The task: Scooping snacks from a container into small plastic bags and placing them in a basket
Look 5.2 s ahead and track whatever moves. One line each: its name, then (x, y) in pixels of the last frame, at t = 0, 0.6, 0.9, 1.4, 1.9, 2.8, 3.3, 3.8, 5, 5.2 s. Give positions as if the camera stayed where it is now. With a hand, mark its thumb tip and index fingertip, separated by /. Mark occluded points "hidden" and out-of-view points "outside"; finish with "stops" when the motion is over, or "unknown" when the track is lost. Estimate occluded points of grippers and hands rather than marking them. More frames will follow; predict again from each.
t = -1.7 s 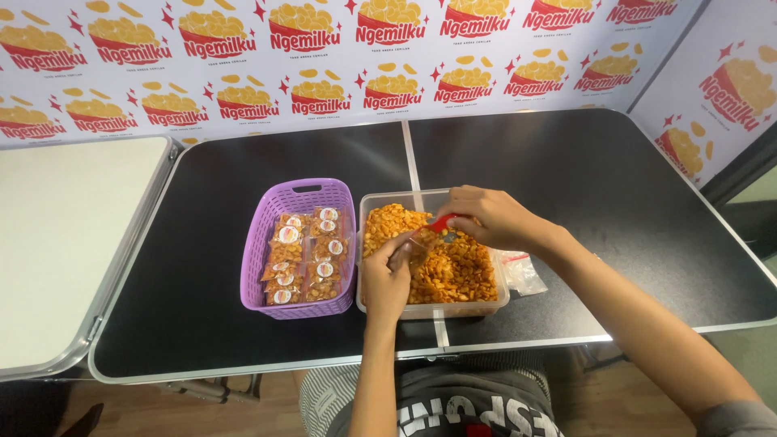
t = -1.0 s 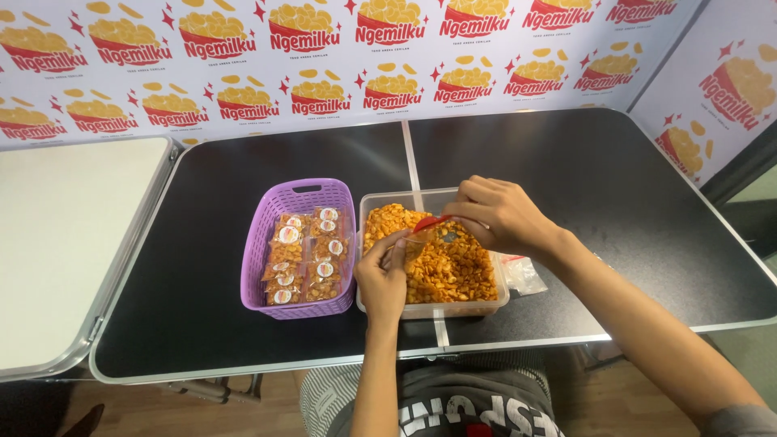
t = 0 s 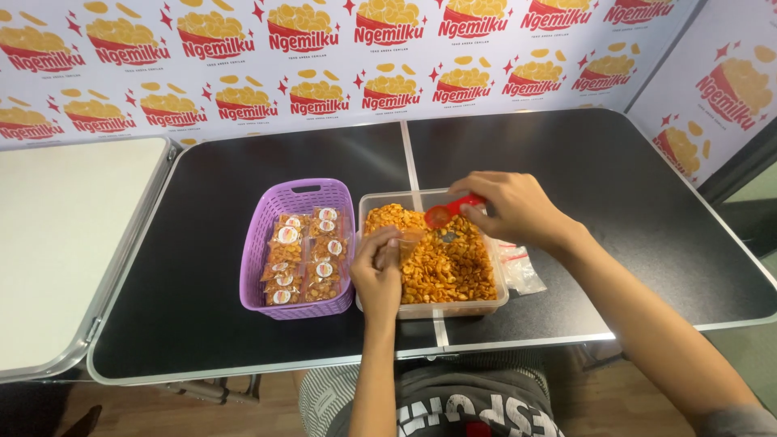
red plastic scoop: (449, 211) (476, 285) stops
small clear zip bag: (407, 244) (403, 246) (419, 246) (420, 242) (427, 236) (437, 264) (443, 253) (437, 243) (435, 263) (439, 269)
left hand: (394, 240)/(398, 233) (386, 238)/(392, 230) (400, 240)/(404, 233) (439, 255)/(420, 233) (432, 265)/(421, 232) (433, 255)/(438, 249) (442, 254)/(440, 245) (447, 264)/(430, 240) (430, 254)/(428, 251) (435, 257)/(437, 259)
right hand: (461, 210)/(452, 191) (480, 258)/(486, 253) (431, 251)/(424, 234) (424, 246)/(421, 229) (431, 247)/(431, 233) (438, 255)/(435, 249) (431, 254)/(434, 241) (432, 266)/(438, 252) (429, 277)/(431, 253) (432, 267)/(433, 261)

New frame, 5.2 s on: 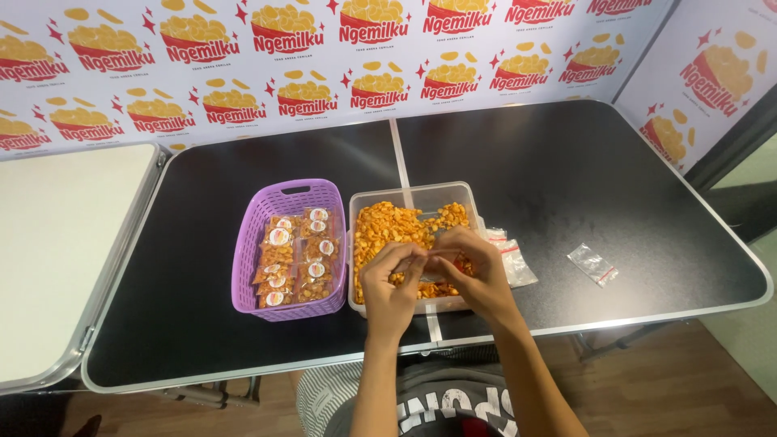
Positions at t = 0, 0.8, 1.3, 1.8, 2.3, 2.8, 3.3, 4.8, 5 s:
small clear zip bag: (431, 263) (428, 265) (423, 263) (293, 215) (280, 227) stops
small clear zip bag: hidden hidden hidden hidden hidden (516, 274) (534, 276) (447, 280) (442, 287)
left hand: (427, 252)/(429, 254) (418, 253)/(421, 258) (411, 247)/(417, 253) (293, 195)/(287, 199) (281, 226)/(292, 223) (313, 212)/(328, 195) (362, 238)/(376, 229) (460, 285)/(457, 270) (454, 292)/(450, 276)
right hand: (425, 262)/(426, 256) (435, 261)/(440, 263) (447, 259)/(457, 262) (550, 247)/(552, 250) (543, 248)/(545, 251) (507, 298)/(512, 264) (520, 279)/(527, 275) (464, 282)/(454, 273) (459, 291)/(455, 285)

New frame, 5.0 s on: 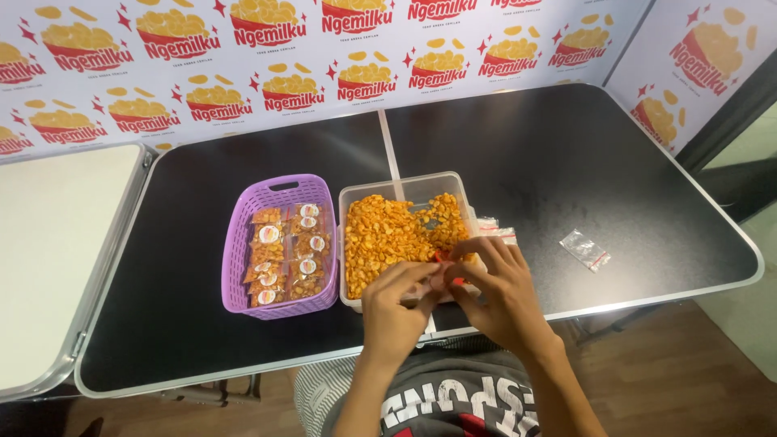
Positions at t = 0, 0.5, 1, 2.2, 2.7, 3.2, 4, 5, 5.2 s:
red plastic scoop: (449, 268) (449, 268) (449, 268) (449, 268) (449, 268) (449, 268) (451, 264) (447, 259) (438, 246)
small clear zip bag: (435, 279) (413, 300) (395, 290) (426, 305) (442, 300) (438, 301) (375, 290) (371, 287) (378, 280)
left hand: (447, 283)/(442, 268) (438, 318)/(433, 270) (416, 306)/(405, 274) (451, 310)/(439, 306) (432, 303)/(432, 304) (446, 317)/(430, 298) (390, 300)/(379, 274) (380, 291)/(379, 261) (387, 288)/(380, 257)
right hand: (452, 283)/(448, 277) (434, 305)/(429, 302) (450, 294)/(460, 263) (424, 315)/(410, 293) (429, 310)/(414, 283) (438, 320)/(425, 293) (467, 284)/(469, 276) (482, 240)/(467, 246) (468, 223)/(472, 236)

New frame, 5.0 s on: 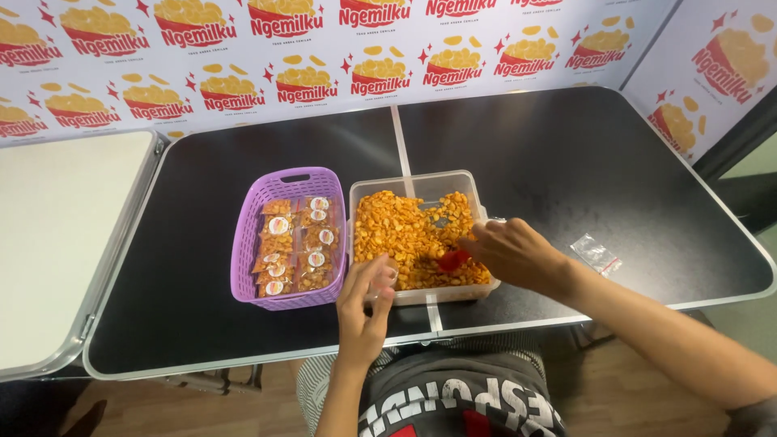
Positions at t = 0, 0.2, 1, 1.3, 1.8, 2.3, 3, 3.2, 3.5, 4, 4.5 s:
red plastic scoop: (456, 259) (447, 244) (433, 249) (433, 247) (450, 213) (426, 232) (423, 213) (451, 214) (437, 235) (443, 223) (434, 221)
small clear zip bag: (380, 283) (387, 276) (393, 271) (393, 264) (397, 244) (407, 246) (395, 240) (391, 242) (392, 242) (389, 243) (408, 242)
left hand: (389, 287)/(389, 257) (395, 284)/(390, 253) (399, 279)/(393, 246) (400, 273)/(390, 241) (409, 254)/(394, 221) (425, 266)/(409, 225) (405, 249)/(393, 222) (402, 253)/(385, 221) (405, 254)/(387, 221) (405, 254)/(385, 222) (424, 258)/(406, 224)
right hand: (491, 241)/(476, 246) (478, 223)/(481, 236) (451, 243)/(450, 247) (438, 244)/(443, 247) (450, 213)/(459, 214) (423, 238)/(431, 234) (445, 207)/(454, 213) (459, 209)/(473, 207) (443, 235)/(450, 231) (442, 223)/(446, 223) (430, 219)/(438, 223)

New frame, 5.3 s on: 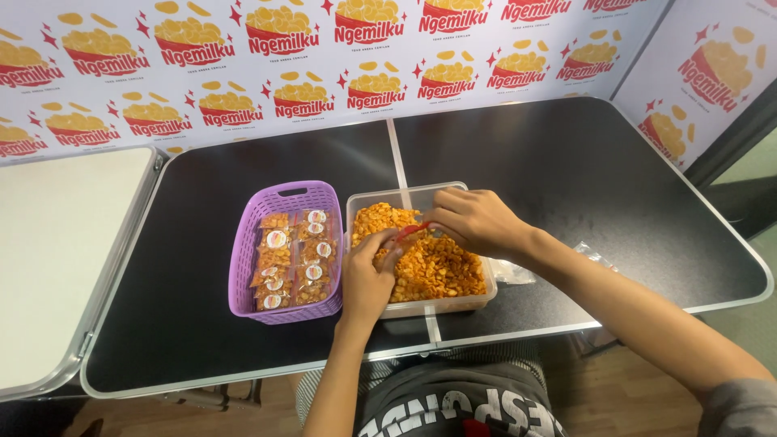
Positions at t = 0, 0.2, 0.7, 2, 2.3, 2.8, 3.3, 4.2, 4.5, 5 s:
red plastic scoop: (413, 231) (414, 228) (418, 225) (461, 275) (461, 275) (461, 275) (460, 270) (416, 243) (423, 246) (431, 215)
small clear zip bag: (396, 249) (398, 248) (402, 246) (417, 222) (416, 219) (418, 217) (375, 229) (375, 244) (375, 248) (384, 250)
left hand: (404, 251)/(400, 231) (400, 245)/(400, 230) (392, 242)/(393, 233) (406, 220)/(404, 217) (409, 219)/(406, 217) (429, 234)/(412, 202) (377, 237)/(373, 210) (389, 242)/(383, 228) (399, 252)/(376, 226) (402, 254)/(384, 222)
right hand: (428, 225)/(437, 223) (433, 226)/(439, 226) (435, 218)/(439, 219) (422, 208)/(420, 201) (426, 210)/(421, 204) (430, 203)/(429, 198) (470, 286)/(470, 268) (431, 246)/(425, 244) (434, 243)/(436, 247) (443, 209)/(434, 219)

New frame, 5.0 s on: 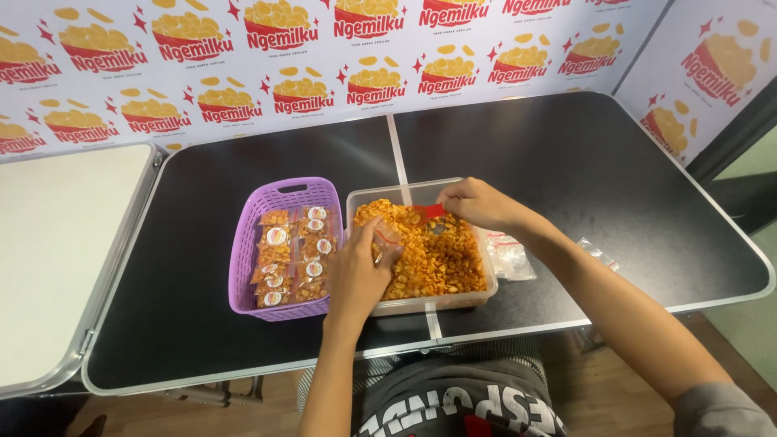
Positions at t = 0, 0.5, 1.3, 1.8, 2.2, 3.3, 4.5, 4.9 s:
red plastic scoop: (432, 211) (420, 226) (431, 199) (465, 272) (491, 266) stops
small clear zip bag: (385, 246) (395, 243) (390, 238) (388, 229) (416, 227) (413, 244) (418, 247) (414, 255)
left hand: (403, 251)/(384, 218) (415, 258)/(393, 216) (390, 242)/(391, 213) (380, 227)/(388, 215) (408, 211)/(406, 202) (413, 248)/(408, 241) (409, 246)/(382, 222) (404, 248)/(384, 226)
right hand: (443, 205)/(435, 215) (429, 222)/(438, 229) (453, 196)/(449, 197) (481, 267)/(481, 249) (441, 221)/(439, 201) (407, 242)/(409, 247) stops

